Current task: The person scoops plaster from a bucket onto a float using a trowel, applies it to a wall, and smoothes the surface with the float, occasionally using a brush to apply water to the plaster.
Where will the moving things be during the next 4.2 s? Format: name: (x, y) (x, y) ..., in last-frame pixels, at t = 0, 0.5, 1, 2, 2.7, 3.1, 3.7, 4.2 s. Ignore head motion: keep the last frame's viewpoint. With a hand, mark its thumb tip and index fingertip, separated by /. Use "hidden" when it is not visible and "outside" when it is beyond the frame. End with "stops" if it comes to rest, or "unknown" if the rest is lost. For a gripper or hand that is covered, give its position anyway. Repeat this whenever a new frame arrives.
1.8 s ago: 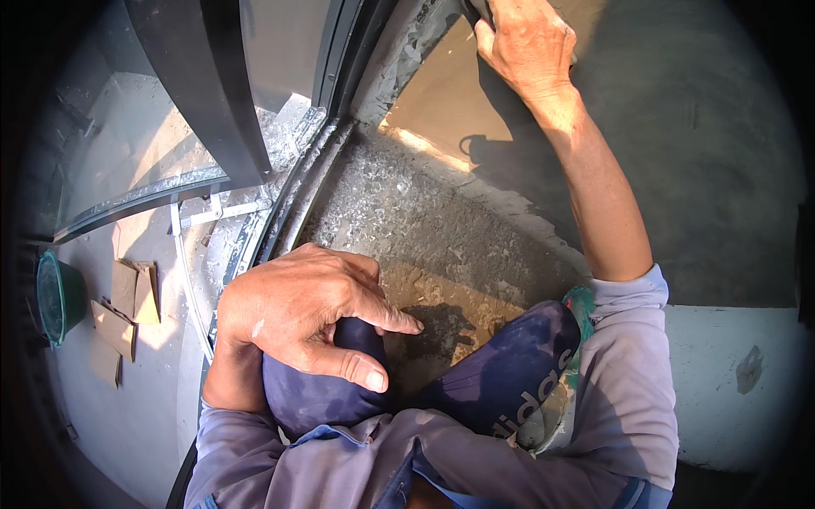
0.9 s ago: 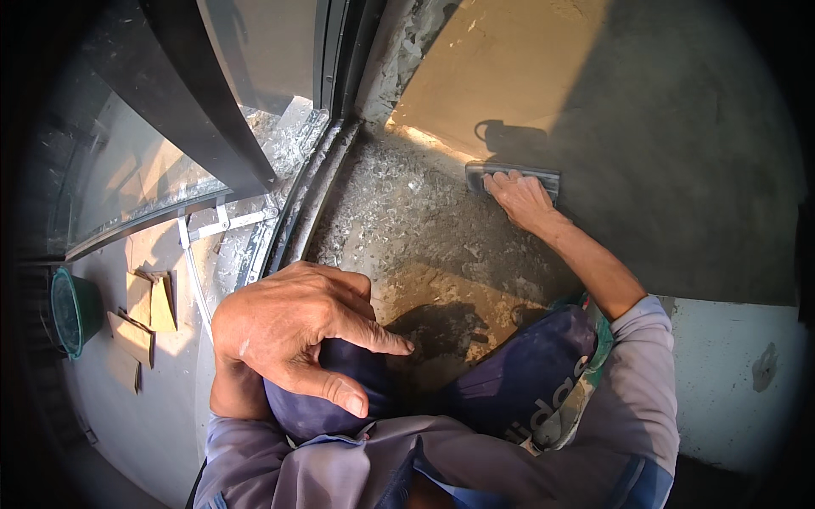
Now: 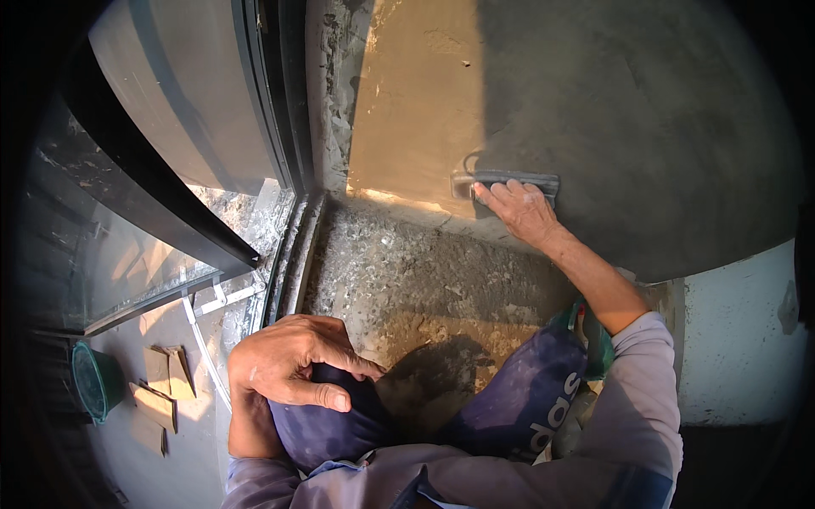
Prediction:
black rectangular plastering float: (507, 187) (669, 351) (595, 345) (575, 318) (575, 318) (575, 318) hidden hidden
pointed metal trowel with wooden handle: hidden (577, 439) (577, 439) (571, 439) (554, 442) (582, 418) (518, 189) (520, 100)
left hand: (349, 415)/(379, 375) (499, 333)/(476, 289) (475, 317)/(465, 301) (471, 332)/(461, 320) (464, 365)/(464, 353) (448, 405)/(454, 386) (448, 475)/(442, 447) (434, 445)/(431, 419)
right hand: (507, 206)/(478, 187) (676, 343)/(680, 335) (630, 351)/(632, 346) (571, 473)/(580, 462) (525, 473)/(542, 463) (549, 457)/(564, 448) (545, 263)/(549, 232) (557, 155)/(538, 165)

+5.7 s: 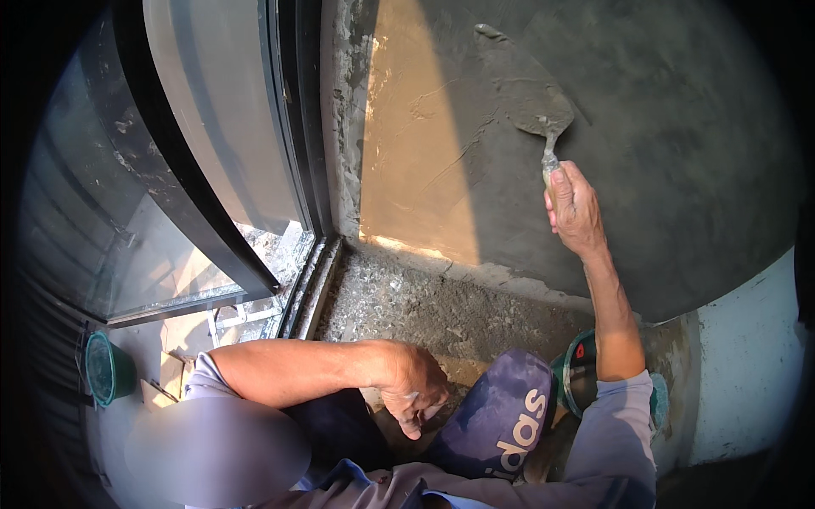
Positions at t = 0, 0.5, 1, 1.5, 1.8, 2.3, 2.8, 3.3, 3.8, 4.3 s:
pointed metal trowel with wooden handle: (535, 104) (476, 123) (474, 159) (448, 237) (556, 161) (480, 176) (454, 259) (474, 244) (531, 195) (532, 170)
left hand: (417, 439)/(403, 416) (420, 434)/(406, 409) (413, 439)/(410, 416) (415, 448)/(423, 419) (412, 440)/(420, 414) (419, 441)/(414, 416) (418, 446)/(424, 424) (401, 400)/(404, 381) (391, 390)/(395, 366) (391, 392)/(401, 364)
right hand: (556, 170)/(550, 191) (488, 185)/(504, 188) (498, 206)/(516, 205) (480, 270)/(496, 263) (554, 224)/(566, 224) (494, 222)/(510, 221) (480, 293)/(493, 284) (501, 286)/(515, 279) (531, 248)/(546, 242) (526, 241)/(542, 235)

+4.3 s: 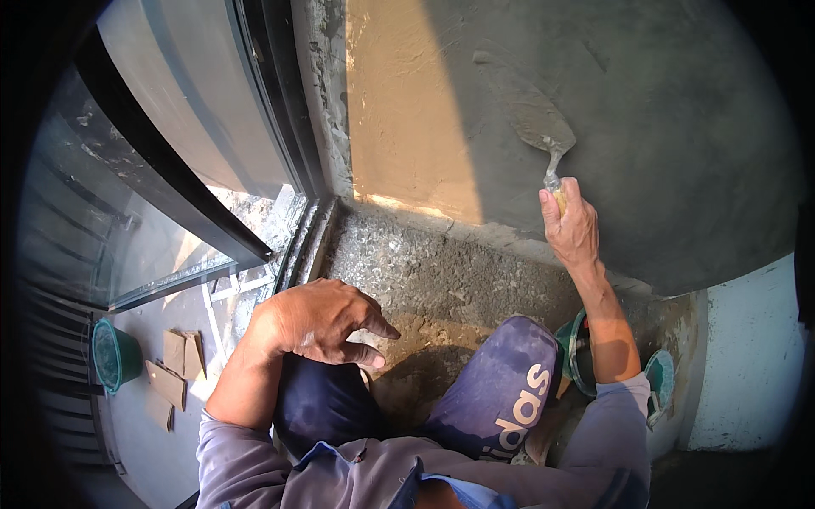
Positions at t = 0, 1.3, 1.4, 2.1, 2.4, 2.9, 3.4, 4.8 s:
black rectangular plastering float: hidden (609, 336) (609, 336) (583, 340) (573, 366) (589, 353) (630, 367) (535, 233)
pointed metal trowel with wooden handle: (539, 122) (712, 284) (704, 316) (585, 458) stops
left hand: (380, 366)/(392, 335) (322, 366)/(364, 338) (335, 357)/(373, 326) (471, 366)/(473, 351) (479, 147)/(481, 103) outside outside outside
right hand: (532, 200)/(549, 194) (720, 358)/(722, 365) (710, 385)/(714, 391) (607, 341)/(607, 342) (568, 342)/(580, 336) (587, 349)/(603, 344) (647, 357)/(656, 355) (560, 241)/(573, 251)

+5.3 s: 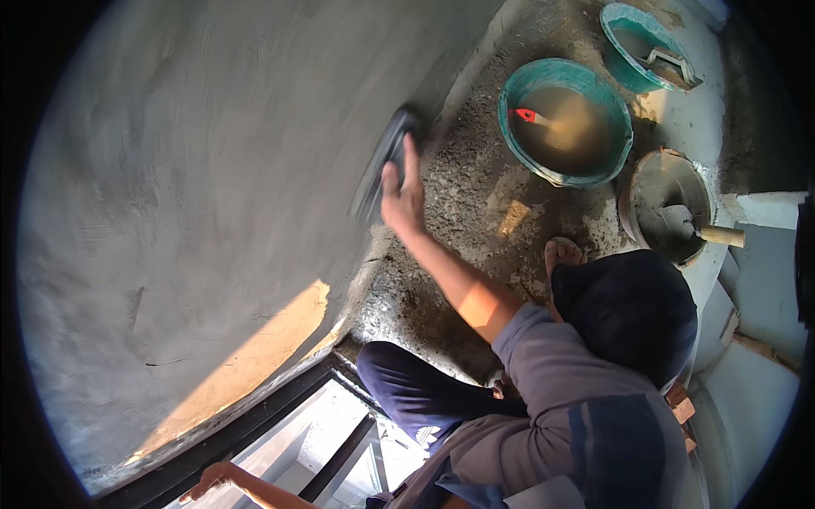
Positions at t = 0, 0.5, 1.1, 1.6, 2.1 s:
black rectangular plastering float: (386, 165) (402, 150) (414, 129) (365, 190) (351, 187)
right hand: (397, 146)/(420, 117) (418, 127)/(437, 104) (421, 128)/(439, 108) (375, 164)/(395, 130) (360, 172)/(377, 132)

